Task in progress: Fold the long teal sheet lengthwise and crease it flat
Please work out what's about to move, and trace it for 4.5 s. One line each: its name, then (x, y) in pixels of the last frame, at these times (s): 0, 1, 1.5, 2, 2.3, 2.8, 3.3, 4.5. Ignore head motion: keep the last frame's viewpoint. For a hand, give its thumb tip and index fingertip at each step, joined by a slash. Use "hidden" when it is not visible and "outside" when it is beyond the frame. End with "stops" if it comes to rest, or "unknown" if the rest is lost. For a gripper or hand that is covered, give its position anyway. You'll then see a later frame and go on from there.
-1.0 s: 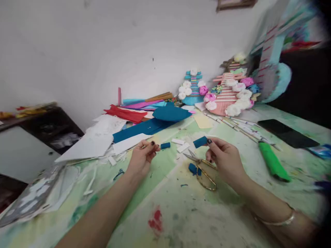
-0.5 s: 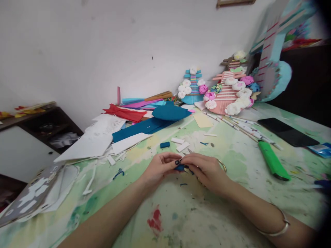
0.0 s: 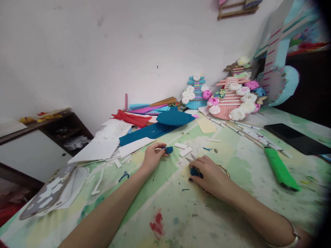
gold-handled scissors: (192, 158) (192, 158) (192, 158) (192, 158) (192, 158) (192, 158) (202, 170) (216, 164)
small teal wrapped block: (169, 149) (177, 139) (205, 116) (205, 119) stops
teal paper scrap: (195, 172) (186, 172) hidden hidden hidden (187, 165) hidden (107, 173)
long white foam strip: (134, 146) (134, 146) (134, 146) (134, 146) (134, 146) (134, 146) (134, 146) (120, 127)
left hand: (167, 149)/(166, 146) (177, 143)/(176, 142) (206, 117)/(203, 117) (198, 115)/(195, 114) (203, 120)/(202, 126) (197, 163)/(197, 161) (123, 166)/(127, 165) (130, 133)/(128, 126)
right hand: (192, 176)/(190, 171) (188, 175)/(183, 175) unknown

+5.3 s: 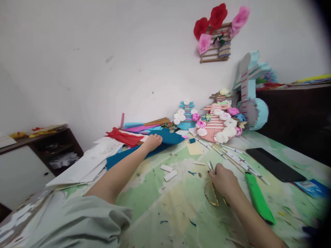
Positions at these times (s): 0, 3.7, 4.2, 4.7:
long teal sheet: (127, 155) (127, 155) (127, 155) (144, 149)
curved teal paper offcut: (168, 137) (251, 148) stops
gold-handled scissors: (214, 180) (217, 187) stops
small white foam rectangle: (171, 175) (171, 175) (170, 176) (201, 179)
left hand: (158, 140)/(161, 140) (167, 164)/(174, 153) (173, 179)/(171, 173) (142, 152)/(140, 147)
right hand: (212, 171)/(215, 174) (250, 155)/(246, 154) (227, 163)/(225, 155) (200, 166)/(201, 163)

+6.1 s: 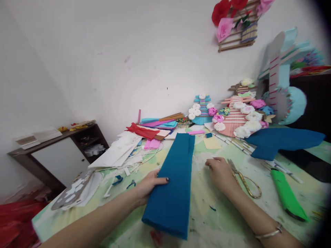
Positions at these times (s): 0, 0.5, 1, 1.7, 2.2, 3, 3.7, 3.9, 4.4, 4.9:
long teal sheet: (176, 179) (179, 172) (180, 174) (180, 176) (186, 191) (175, 185) (178, 179) (176, 177) (175, 180) (177, 177)
small white foam rectangle: (220, 171) (220, 171) (220, 171) (220, 171) (220, 171) (220, 171) (220, 171) (220, 171) (218, 168) (182, 213)
left hand: (170, 180)/(171, 173) (185, 192)/(180, 184) (187, 192)/(184, 189) (185, 189)/(179, 186) (176, 179)/(172, 177) (155, 170)/(151, 173) (164, 160)/(162, 159) (162, 157)/(163, 154) (162, 159)/(161, 157) (161, 160)/(160, 158)
right hand: (213, 169)/(204, 167) (196, 176)/(192, 174) (197, 180)/(195, 175) (187, 171)/(191, 173) (194, 167)/(198, 171) (199, 173)/(200, 170) (202, 176)/(201, 171) (202, 176)/(202, 169) (219, 169)/(220, 167) (182, 215)/(182, 208)

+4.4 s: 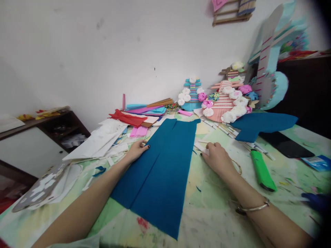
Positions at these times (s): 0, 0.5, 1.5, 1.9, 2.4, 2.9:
long teal sheet: (163, 165) (166, 162) (170, 155) (170, 154) (170, 153) (164, 158)
small white foam rectangle: (205, 152) (169, 196) (164, 221) stops
left hand: (150, 145)/(148, 143) (148, 147)/(148, 145) (148, 147)/(148, 144) (148, 146)/(148, 144) (148, 147)/(148, 144) (154, 192)/(153, 194)
right hand: (206, 152)/(207, 150) (169, 198)/(169, 192) (168, 225)/(160, 223) (166, 226)/(160, 221) (165, 225)/(160, 223) (167, 226)/(163, 225)

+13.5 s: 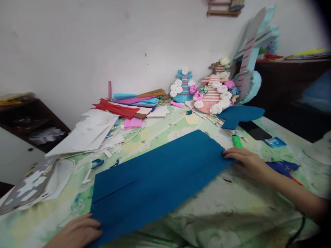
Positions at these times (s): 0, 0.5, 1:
long teal sheet: (163, 178) (164, 174) (164, 171)
right hand: (234, 161)/(224, 160) (231, 156)/(235, 159) (226, 155)/(230, 158)

